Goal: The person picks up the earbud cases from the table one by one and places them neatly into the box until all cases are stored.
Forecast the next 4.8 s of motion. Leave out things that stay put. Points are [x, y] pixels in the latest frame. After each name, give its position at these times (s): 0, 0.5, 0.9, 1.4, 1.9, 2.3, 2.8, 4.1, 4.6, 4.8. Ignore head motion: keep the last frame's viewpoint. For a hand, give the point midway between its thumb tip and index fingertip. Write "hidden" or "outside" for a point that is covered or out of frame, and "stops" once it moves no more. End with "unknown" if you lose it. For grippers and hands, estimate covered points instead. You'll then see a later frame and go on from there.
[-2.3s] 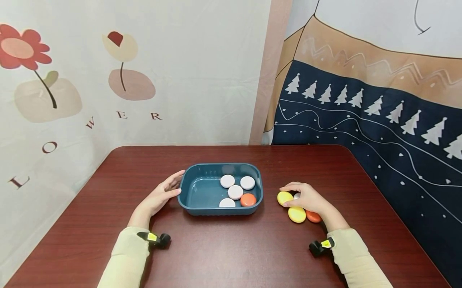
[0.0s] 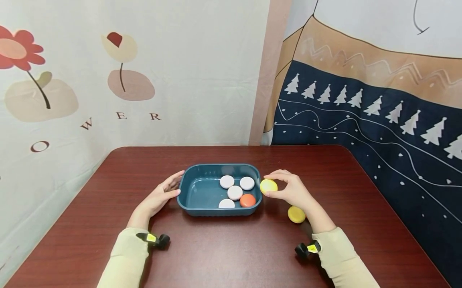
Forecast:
round yellow earbud case: [269, 186] [260, 187] [251, 187] [240, 187] [230, 188] [222, 190] [216, 192] [205, 204] stops
right hand: [259, 186] [249, 186] [241, 186] [230, 186] [219, 187] [211, 189] [205, 192] [207, 191] [212, 190] [217, 190]

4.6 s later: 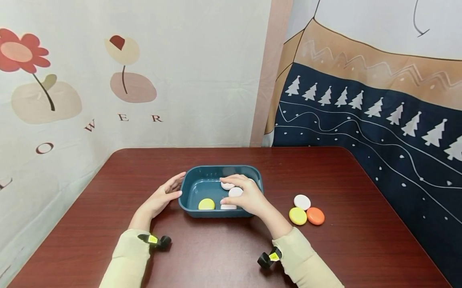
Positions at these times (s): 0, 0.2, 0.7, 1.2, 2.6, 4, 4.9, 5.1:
right hand: [214, 191] [218, 192] [230, 193] [246, 192] [283, 182] [294, 194] [293, 200] [293, 200]

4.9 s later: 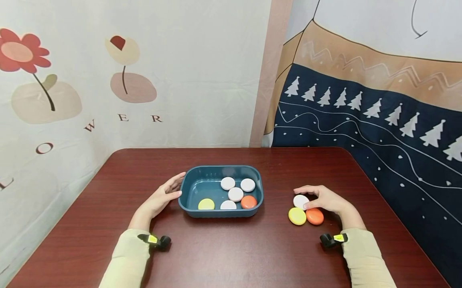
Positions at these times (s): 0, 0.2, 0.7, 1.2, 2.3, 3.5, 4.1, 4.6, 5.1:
round white earbud case: [301, 202] [301, 202] [301, 202] [301, 202] [302, 202] [299, 195] [296, 191] [292, 185] [285, 183]
right hand: [292, 200] [292, 200] [292, 201] [291, 200] [291, 203] [288, 195] [285, 190] [282, 184] [274, 182]

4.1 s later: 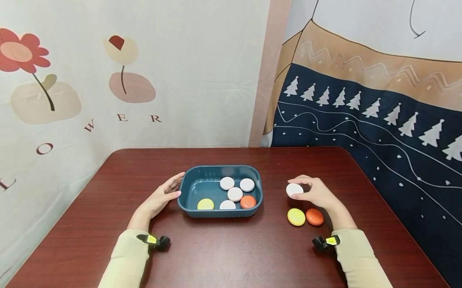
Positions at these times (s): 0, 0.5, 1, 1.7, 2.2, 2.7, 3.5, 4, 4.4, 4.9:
round white earbud case: [295, 190] [291, 185] [284, 183] [269, 183] [258, 183] [245, 183] [230, 186] [223, 188] [221, 189] [214, 190]
right hand: [284, 189] [281, 183] [273, 181] [258, 181] [248, 181] [234, 181] [219, 185] [212, 187] stops

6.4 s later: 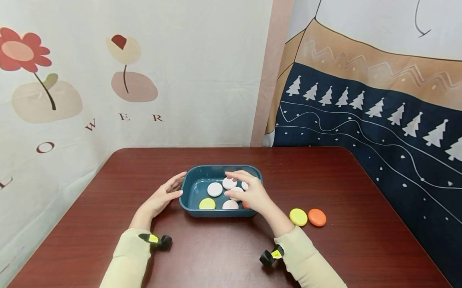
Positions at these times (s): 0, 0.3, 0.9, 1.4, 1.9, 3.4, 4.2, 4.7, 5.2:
right hand: [219, 183] [224, 184] [236, 186] [247, 189] [258, 193] [287, 206] [289, 210] [290, 213] [291, 216]

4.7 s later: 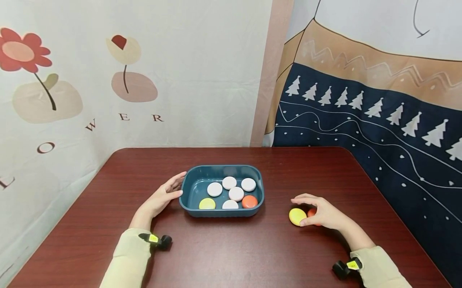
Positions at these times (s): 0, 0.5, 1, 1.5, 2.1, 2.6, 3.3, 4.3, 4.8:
round yellow earbud case: [297, 216] [297, 216] [298, 217] [298, 216] [299, 212] [299, 210] [296, 205] [285, 199] [278, 196]
right hand: [290, 213] [290, 216] [290, 218] [289, 217] [290, 214] [290, 210] [286, 205] [275, 198] [268, 195]

